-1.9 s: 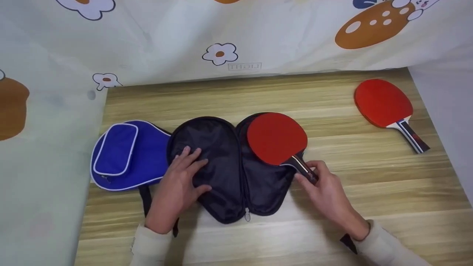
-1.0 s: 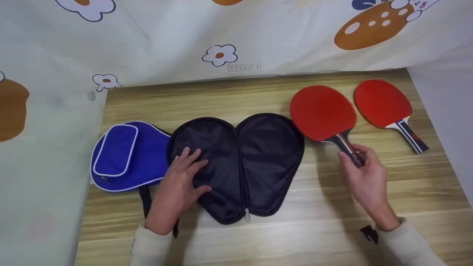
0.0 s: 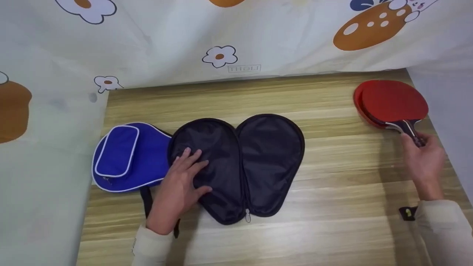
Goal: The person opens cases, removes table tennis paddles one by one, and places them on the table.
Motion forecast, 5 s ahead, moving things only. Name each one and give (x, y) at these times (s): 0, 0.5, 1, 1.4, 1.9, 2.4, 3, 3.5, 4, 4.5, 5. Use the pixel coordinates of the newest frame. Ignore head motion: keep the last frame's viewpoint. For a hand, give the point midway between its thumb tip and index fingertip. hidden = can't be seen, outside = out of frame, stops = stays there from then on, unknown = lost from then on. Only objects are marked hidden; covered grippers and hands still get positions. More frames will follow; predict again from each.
maroon paddle case with black lining: hidden hidden hidden (241, 168) (241, 168) (241, 168) (241, 168) (241, 168) (251, 165) (266, 162) (271, 161)
right hand: (408, 136) (414, 133) (415, 136) (416, 137) (362, 127) (298, 140) (295, 146) stops

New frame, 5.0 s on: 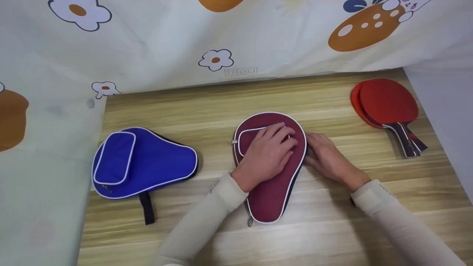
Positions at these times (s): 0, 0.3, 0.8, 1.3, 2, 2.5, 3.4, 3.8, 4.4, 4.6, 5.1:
maroon paddle case with black lining: (269, 163) (268, 166) (266, 167) (262, 166) (259, 177) stops
blue paddle case with white piping: (139, 163) (139, 163) (139, 163) (139, 163) (140, 161) (142, 162) (144, 163) (151, 163) (163, 154) (182, 147) (239, 156)
left hand: (290, 149) (290, 154) (284, 151) (217, 125) (122, 133) (112, 146) (119, 153) (128, 151) (137, 138) (154, 131) (219, 132)
right hand: (296, 146) (297, 148) (294, 151) (283, 144) (214, 159) (185, 164) (185, 171) (187, 175) (198, 169) (215, 169) (265, 189)

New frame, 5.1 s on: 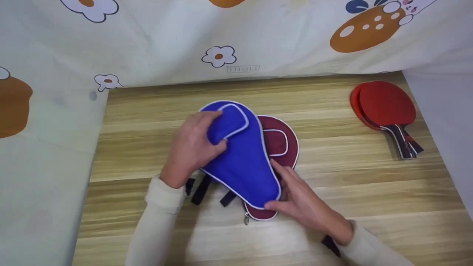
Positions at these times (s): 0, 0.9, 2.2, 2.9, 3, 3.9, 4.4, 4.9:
blue paddle case with white piping: (239, 151) (274, 173) (270, 171) stops
left hand: (220, 127) (274, 148) (289, 224) (289, 224) unknown
right hand: (264, 185) (291, 210) (281, 119) (230, 125) (226, 129) (228, 146) (226, 149) (225, 150)

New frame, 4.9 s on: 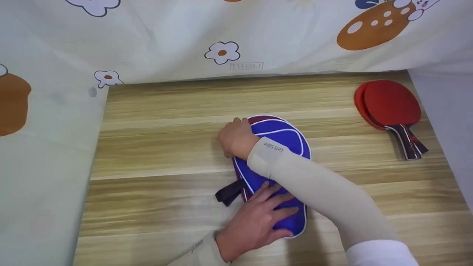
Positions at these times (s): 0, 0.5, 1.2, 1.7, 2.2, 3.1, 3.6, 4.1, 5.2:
right hand: (227, 148) (226, 144) (230, 136) (249, 119) (255, 121) (260, 120) (285, 123) (301, 138) (310, 185)

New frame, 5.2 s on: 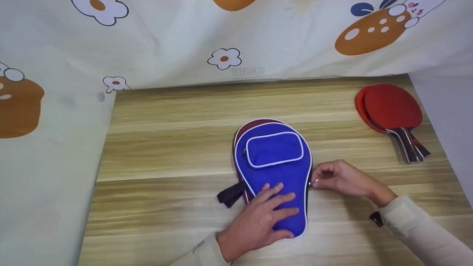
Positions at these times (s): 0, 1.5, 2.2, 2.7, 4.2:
right hand: (310, 187) (306, 242) (281, 251) (295, 247) (302, 146)

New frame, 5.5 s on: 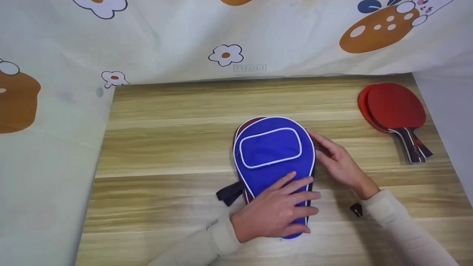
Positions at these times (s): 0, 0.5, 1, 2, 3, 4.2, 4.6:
blue paddle case with white piping: (276, 171) (275, 172) (274, 171) (254, 185) (242, 171) hidden (242, 171)
left hand: (311, 224) (309, 221) (305, 222) (252, 229) (209, 200) unknown
right hand: (306, 143) (302, 148) (301, 151) (300, 153) (301, 145) (284, 183) (278, 194)

